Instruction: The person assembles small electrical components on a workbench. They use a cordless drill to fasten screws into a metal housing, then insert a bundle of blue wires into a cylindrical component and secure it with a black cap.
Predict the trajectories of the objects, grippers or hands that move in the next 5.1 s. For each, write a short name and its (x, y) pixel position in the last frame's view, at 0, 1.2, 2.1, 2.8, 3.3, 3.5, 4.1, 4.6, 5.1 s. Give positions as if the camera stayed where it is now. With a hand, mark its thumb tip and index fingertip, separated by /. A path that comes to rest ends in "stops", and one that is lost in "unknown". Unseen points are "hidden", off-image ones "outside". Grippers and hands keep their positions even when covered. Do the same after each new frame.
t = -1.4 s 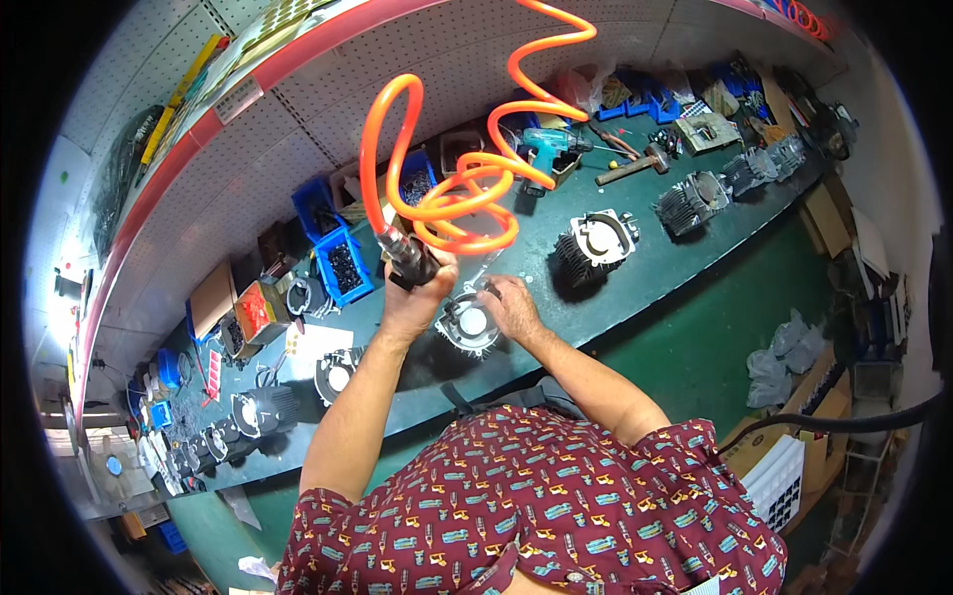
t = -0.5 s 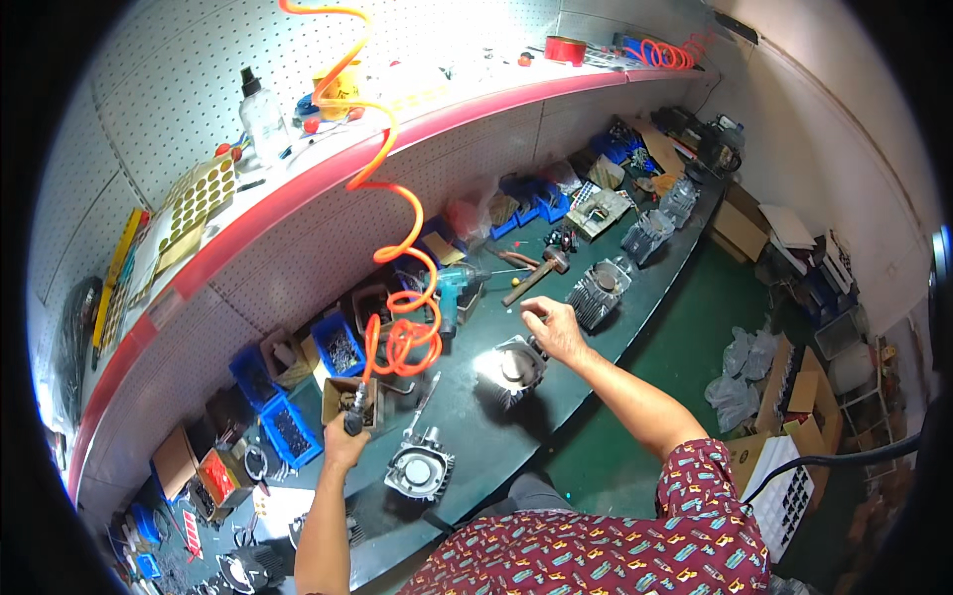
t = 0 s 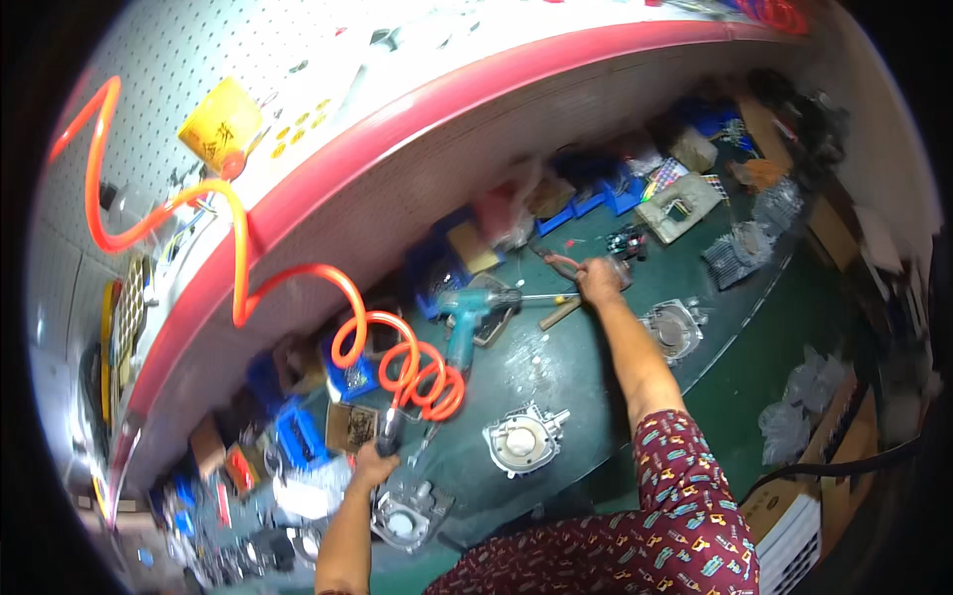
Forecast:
pneumatic screwdriver with orange coiled hose: (389, 434) (387, 419) (382, 427) (404, 416) (402, 421) (400, 424) (395, 430) stops
red-handled pliers: (560, 263) (560, 263) (560, 263) (555, 268) (576, 246) (526, 350) (339, 533) (347, 510) (366, 506)
left hand: (399, 457)/(393, 448) (387, 431)/(379, 419) (394, 432)/(383, 422) (412, 435)/(401, 421) (395, 428)/(387, 412) (423, 463)/(402, 423) (359, 538)/(329, 517) (355, 517)/(345, 489) (371, 519)/(372, 484)
right hand: (580, 274)/(582, 269) (395, 437)/(414, 437) (393, 437)/(395, 455) (561, 290)/(575, 272) (579, 254)/(583, 271) (530, 361)/(528, 378) (323, 525)/(340, 541) (425, 494)/(423, 465) (435, 492)/(423, 468)

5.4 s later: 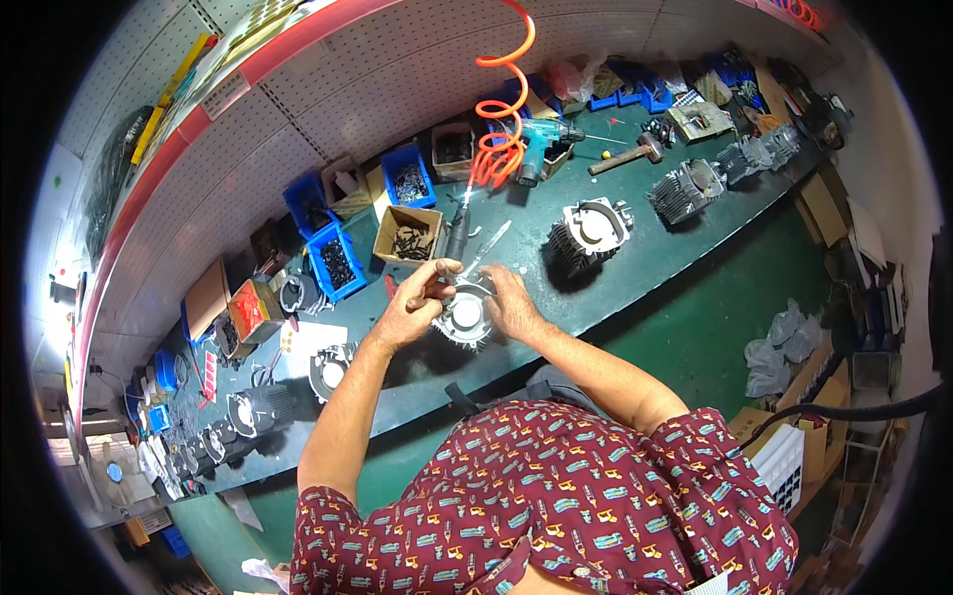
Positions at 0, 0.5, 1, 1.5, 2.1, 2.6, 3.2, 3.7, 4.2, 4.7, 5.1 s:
teal cordless drill: (539, 138) (539, 138) (539, 138) (539, 138) (539, 138) (539, 138) (539, 138) (539, 139) (561, 123) (497, 234) (385, 412)
red-handled pliers: (432, 292) (431, 292) (363, 255) (346, 314) (443, 368) (439, 369) (450, 380) stops
left hand: (433, 309)/(456, 268) (438, 303)/(456, 276) (381, 277)/(366, 246) (365, 331)/(352, 320) (453, 399)/(461, 372) (464, 392)/(461, 374) (417, 359)/(420, 353) (519, 185)/(513, 193) (544, 144)/(542, 158) (522, 297)/(514, 270) (432, 395)/(422, 385)
right hand: (491, 300)/(484, 268) (491, 301)/(485, 270) (490, 305)/(491, 267) (511, 286)/(512, 272) (496, 253)/(500, 248) (482, 255)/(488, 247) (488, 249)/(494, 247) (619, 289)/(617, 282) (658, 261)/(661, 256) (646, 210)/(645, 203) (546, 240)/(545, 230)

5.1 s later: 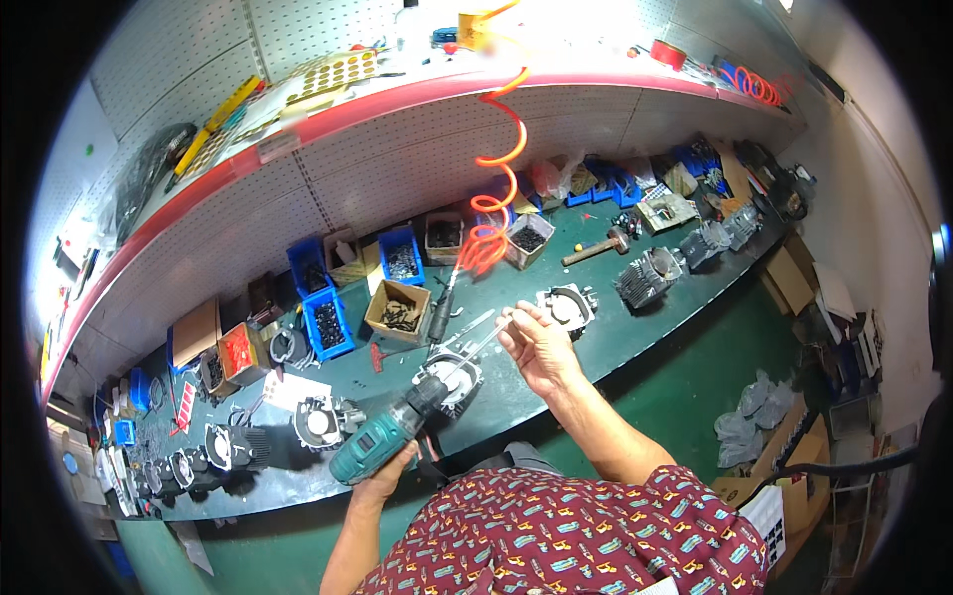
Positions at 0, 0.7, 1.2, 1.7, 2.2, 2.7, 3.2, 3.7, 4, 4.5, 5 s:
teal cordless drill: (380, 439) (371, 446) (417, 384) (509, 300) (517, 272) (465, 344) (372, 527) (333, 578) (328, 568) (318, 520) (286, 508)
left hand: (415, 441)/(406, 432) (409, 448)/(398, 434) (440, 408)/(430, 391) (486, 370)/(470, 368) (496, 352)/(476, 356) (458, 402)/(445, 394) (402, 513)/(389, 498) (372, 559)/(357, 544) (369, 552)/(355, 540) (362, 521)/(350, 512) (334, 514)/(323, 502)
right hand: (522, 314)/(521, 307) (521, 320)/(521, 306) (557, 279)/(544, 261) (563, 242)/(565, 239) (561, 242)/(559, 241) (538, 237)/(531, 235) (471, 340)/(460, 332) (419, 401)/(414, 397) (402, 391)/(398, 389) (398, 362)/(395, 364) (371, 368)/(370, 370)

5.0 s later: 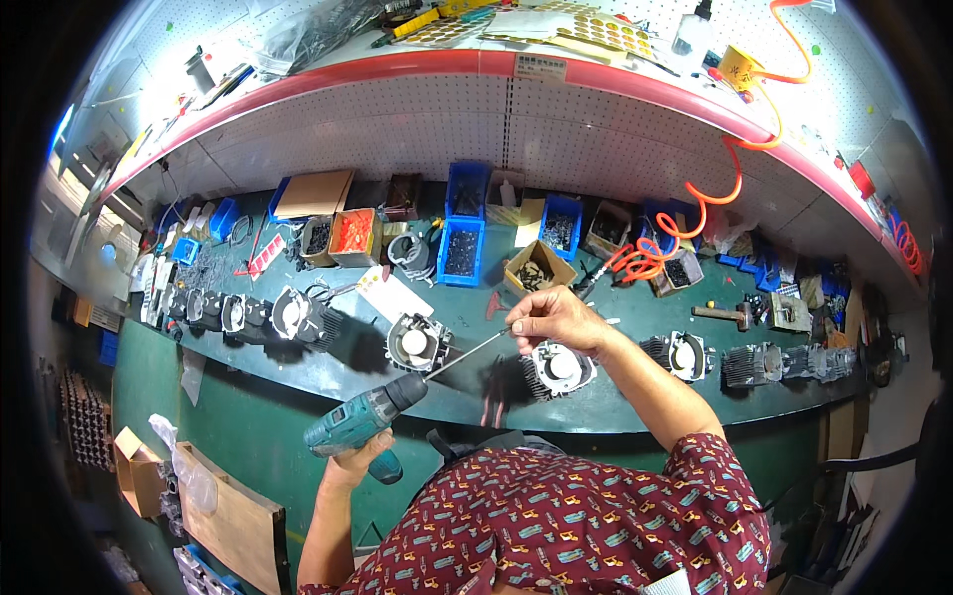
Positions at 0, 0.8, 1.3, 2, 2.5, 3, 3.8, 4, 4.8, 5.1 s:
teal cordless drill: (357, 422) (355, 390) (351, 389) (348, 388) (340, 391) (340, 423) (338, 407) stops
left hand: (388, 439)/(381, 422) (384, 408)/(378, 391) (382, 401)/(378, 391) (371, 403)/(372, 393) (363, 411)/(368, 400) (367, 431)/(362, 414) (366, 418)/(367, 409) (366, 411)/(373, 406) (368, 410)/(369, 397) (367, 418)/(367, 403)
right hand: (515, 325)/(510, 325) (504, 306)/(502, 303) (495, 300)/(492, 298) (455, 290)/(447, 301) (465, 262)/(464, 262) (474, 266)/(476, 269) (450, 277)/(449, 275) (462, 286)/(461, 281) (467, 287)/(464, 279) (475, 299)/(468, 287)

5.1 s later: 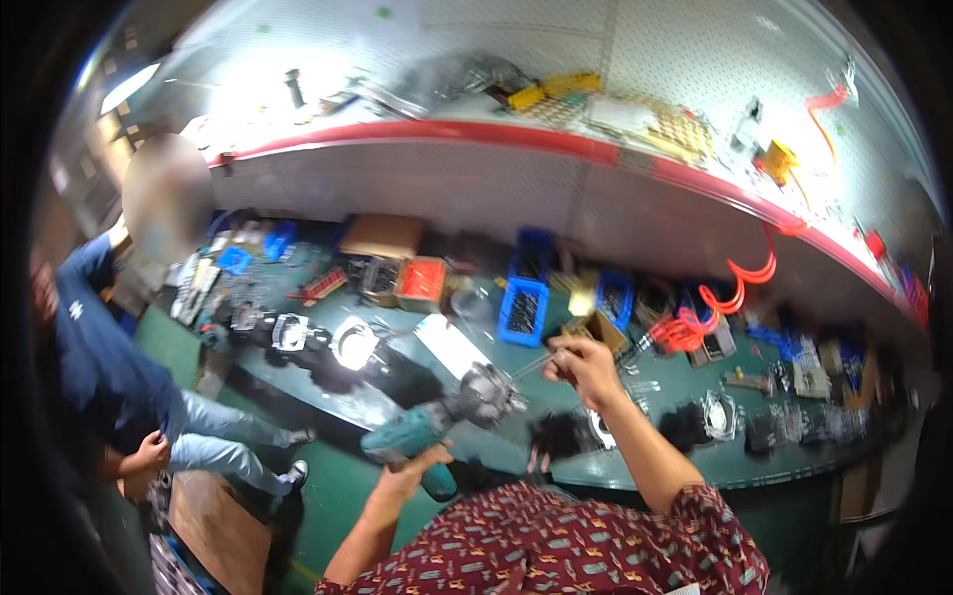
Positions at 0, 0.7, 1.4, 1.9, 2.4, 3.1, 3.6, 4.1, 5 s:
teal cordless drill: (411, 433) (413, 430) (419, 413) (474, 426) (519, 448) (519, 440) (514, 453) (488, 453) (565, 398)
left hand: (437, 451)/(438, 437) (439, 450)/(441, 441) (436, 442)/(438, 425) (496, 455)/(491, 439) (544, 471)/(533, 456) (538, 467)/(530, 457) (538, 476)/(533, 466) (515, 472)/(510, 460) (568, 424)/(557, 396)
right hand: (558, 353)/(551, 343) (588, 364)/(583, 355) (601, 398)/(597, 394) (649, 404)/(643, 400) (673, 400)/(665, 397) (661, 410)/(657, 408) (644, 415)/(642, 409) (650, 390)/(649, 380) (619, 405)/(626, 391)

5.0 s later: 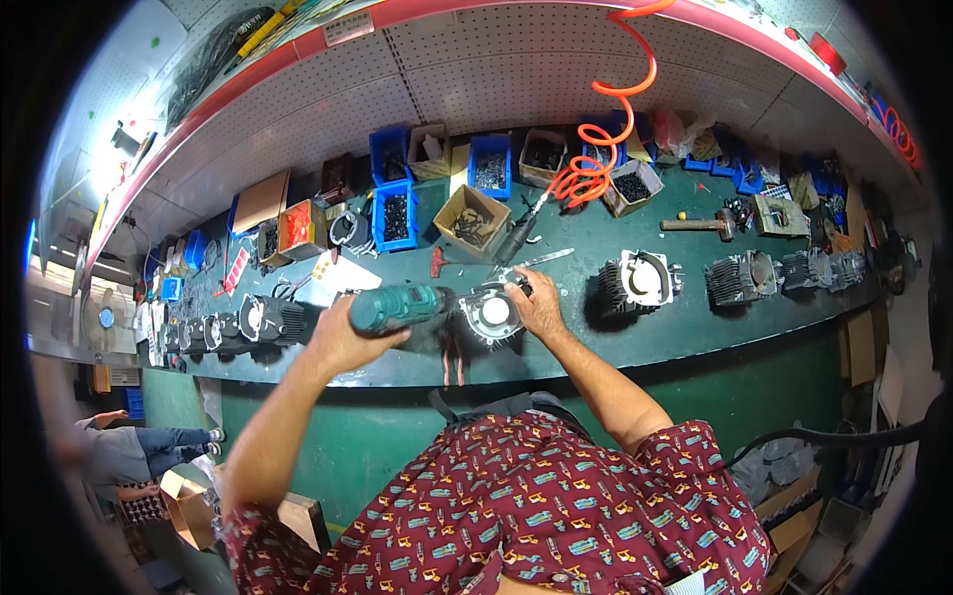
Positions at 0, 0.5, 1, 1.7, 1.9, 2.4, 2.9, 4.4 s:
teal cordless drill: (395, 309) (453, 246) (452, 248) (447, 247) (448, 248) (446, 251) (427, 235) (430, 359)
left hand: (403, 338)/(390, 310) (442, 289)/(446, 253) (442, 288)/(442, 256) (439, 290)/(448, 264) (440, 290)/(443, 267) (439, 290)/(448, 264) (441, 287)/(439, 257) (450, 279)/(448, 268)

